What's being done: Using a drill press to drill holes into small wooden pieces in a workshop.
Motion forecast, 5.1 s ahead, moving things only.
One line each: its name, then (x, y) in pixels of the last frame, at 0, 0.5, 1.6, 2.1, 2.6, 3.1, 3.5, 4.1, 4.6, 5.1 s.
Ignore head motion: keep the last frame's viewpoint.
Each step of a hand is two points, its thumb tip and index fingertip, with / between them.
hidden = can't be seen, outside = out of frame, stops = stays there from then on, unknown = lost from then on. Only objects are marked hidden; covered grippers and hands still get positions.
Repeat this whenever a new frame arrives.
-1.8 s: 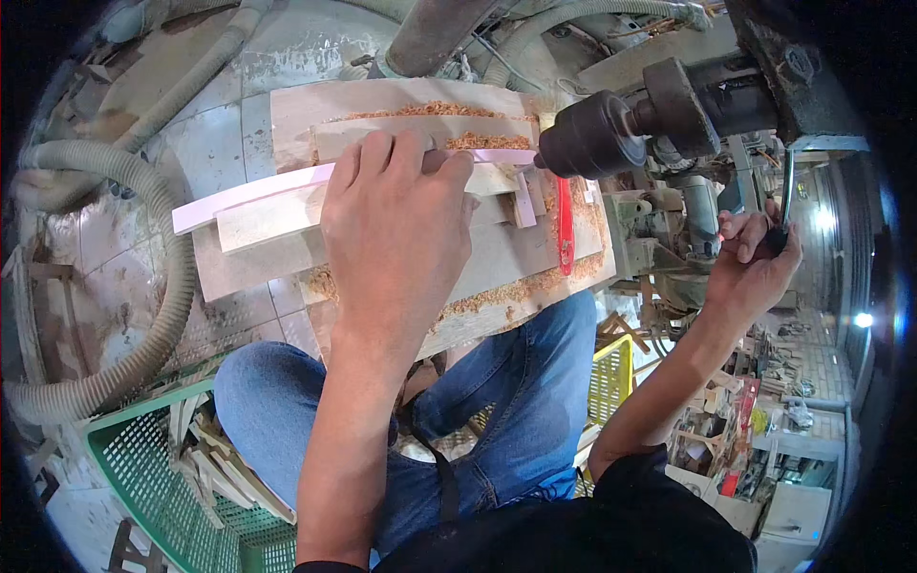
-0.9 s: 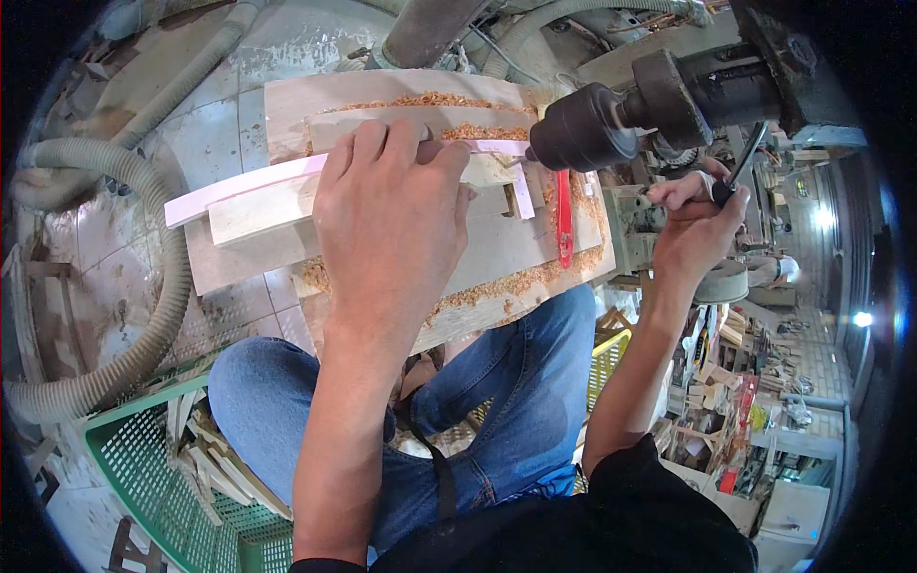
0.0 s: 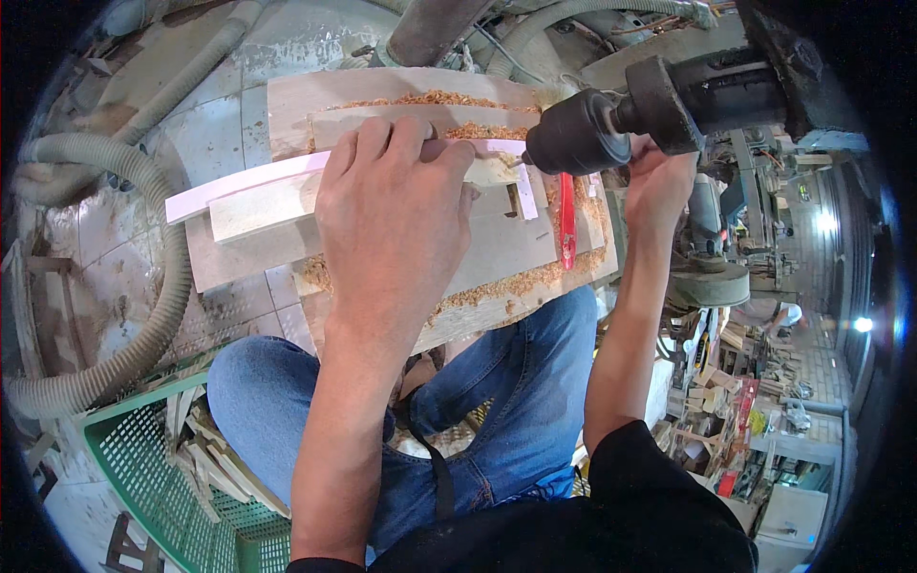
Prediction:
tapered wooden piece: (354, 188) (359, 186) (374, 183) (200, 308) (479, 513) (515, 537) hidden hidden hidden hidden
left hand: (459, 194)/(460, 157) (462, 192)/(464, 157) (417, 209)/(421, 160) (311, 284)/(112, 119) outside/(433, 296) outside/(521, 415) (199, 510)/(158, 449) (190, 466)/(163, 447) (202, 462)/(180, 432) (224, 446)/(196, 412)
right hand: (702, 135)/(663, 105) (660, 101)/(661, 88) (724, 280)/(701, 247) (601, 284)/(597, 268) (594, 279)/(583, 269) (587, 278)/(578, 268) (598, 288)/(590, 275) (572, 397)/(565, 395) (507, 388)/(504, 396) (555, 416)/(548, 412)

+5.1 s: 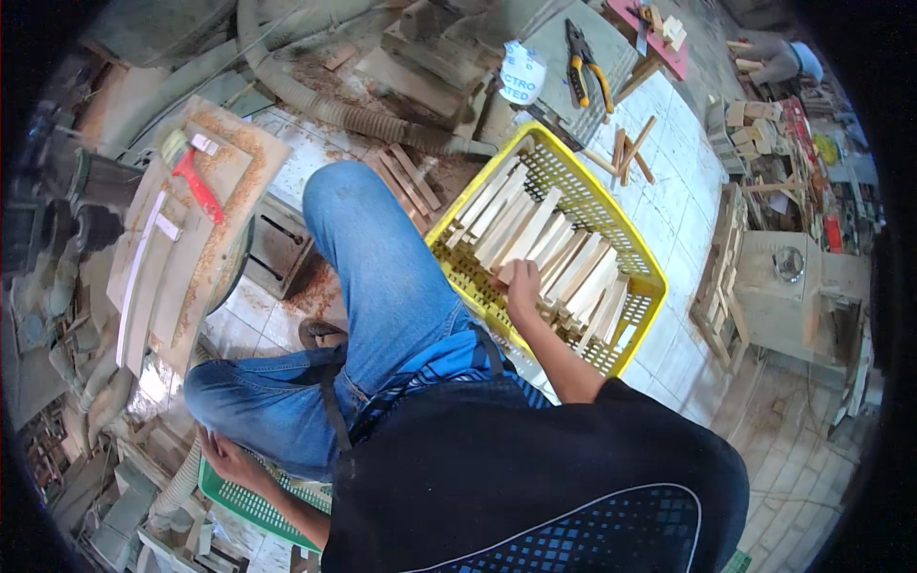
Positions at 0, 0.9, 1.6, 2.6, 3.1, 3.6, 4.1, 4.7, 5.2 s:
tapered wooden piece: (529, 236) (253, 400) (130, 320) (128, 360) (140, 321) (146, 294) stops
left hand: (214, 437)/(201, 428) (274, 406)/(240, 384) (143, 305)/(132, 286) (134, 364)/(120, 344) (150, 308)/(137, 286) (160, 277)/(144, 256) (164, 260)/(149, 247) stops
right hand: (519, 260)/(514, 260) (284, 266)/(280, 290) (291, 148)/(286, 160) (187, 171)/(197, 166) (208, 159)/(213, 156) (208, 166)/(213, 163) (113, 47)/(114, 46) unknown

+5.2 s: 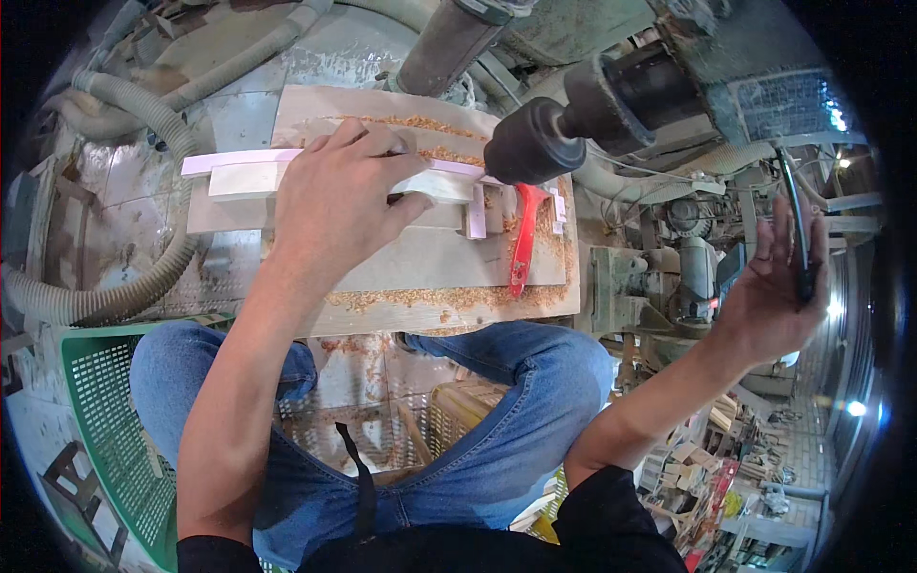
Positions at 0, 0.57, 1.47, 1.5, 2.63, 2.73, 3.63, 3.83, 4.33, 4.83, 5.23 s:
tapered wooden piece: (341, 182) (343, 181) (345, 179) (344, 180) (344, 182) (343, 183) (340, 192) (341, 194) (340, 196) (341, 204) (338, 205)
drill press feed lever with black grip: (804, 272) (778, 272) (775, 275) (774, 274) (772, 274) (772, 273) (783, 292) (781, 295) (782, 299) (784, 311) (777, 307)
right hand: (824, 278)/(810, 214) (800, 283)/(786, 215) (794, 286)/(782, 221) (794, 286)/(781, 221) (791, 288)/(777, 222) (791, 288)/(777, 222) (799, 301)/(772, 271) (801, 306)/(776, 274) (802, 303)/(781, 284) (802, 319)/(784, 301) (797, 305)/(782, 299)

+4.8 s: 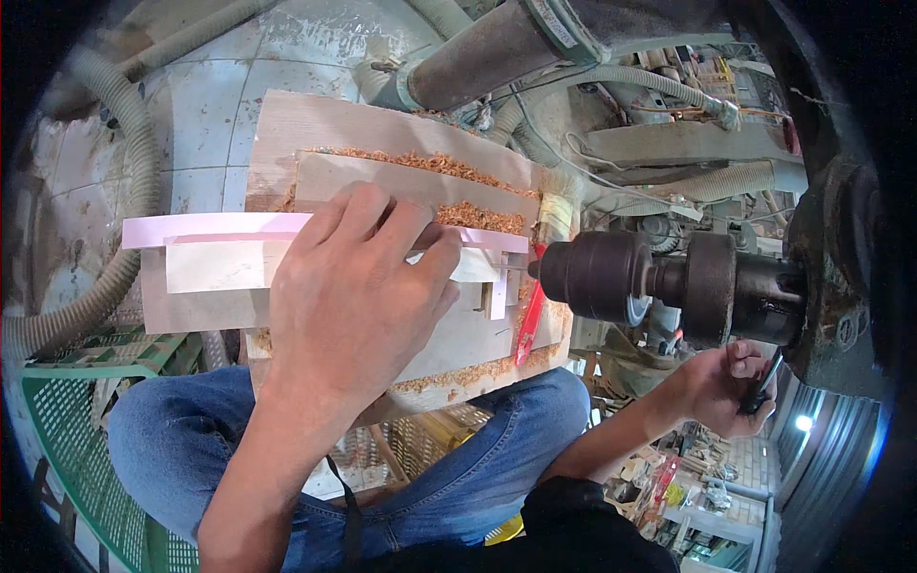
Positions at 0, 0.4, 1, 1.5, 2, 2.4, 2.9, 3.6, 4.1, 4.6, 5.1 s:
tapered wooden piece: (337, 265) (333, 266) (334, 265) (332, 264) (330, 264) (333, 263) (325, 265) (296, 229) (260, 218) (282, 219) (275, 258)
drill press feed lever with black grip: (754, 397) (749, 393) (783, 402) (764, 398) (757, 394) (756, 394) hidden hidden hidden hidden hidden
left hand: (433, 292)/(445, 248) (431, 293)/(442, 246) (430, 292)/(444, 245) (429, 289)/(442, 245) (429, 289)/(443, 244) (431, 288)/(445, 242) (427, 280)/(432, 248) (332, 247)/(302, 128) (310, 237)/(254, 112) (277, 230)/(283, 152) (296, 258)/(339, 179)
right hand: (767, 406)/(756, 389) (766, 399)/(754, 385) (788, 425)/(796, 385) (774, 407)/(762, 399) (771, 403)/(755, 399) (770, 402)/(756, 395) (779, 413)/(784, 361) (725, 294)/(719, 263) (708, 275)/(704, 252) (701, 272)/(697, 244) (697, 275)/(695, 254)

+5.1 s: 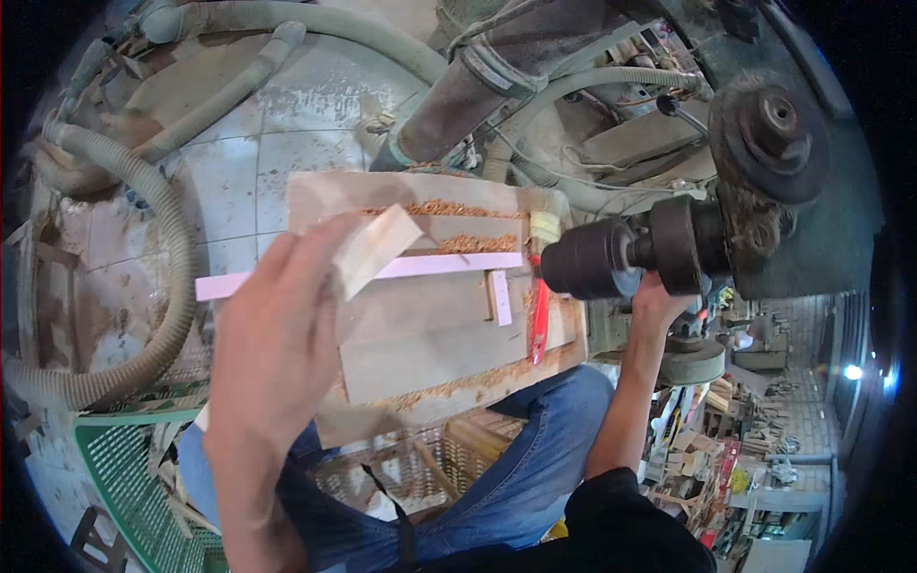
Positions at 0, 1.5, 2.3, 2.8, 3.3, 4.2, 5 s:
tapered wooden piece: (322, 294) (368, 292) stops
drill press feed lever with black grip: hidden hidden (846, 310) (805, 346) (786, 346) (777, 346) (773, 346)
left hand: (337, 293)/(359, 234) (434, 307)/(438, 274) stops
right hand: (694, 252)/(690, 232) (784, 278)/(773, 251) (850, 325)/(848, 261) (818, 341)/(833, 305) (798, 347)/(801, 296) (793, 340)/(792, 300) (788, 346)/(786, 309)

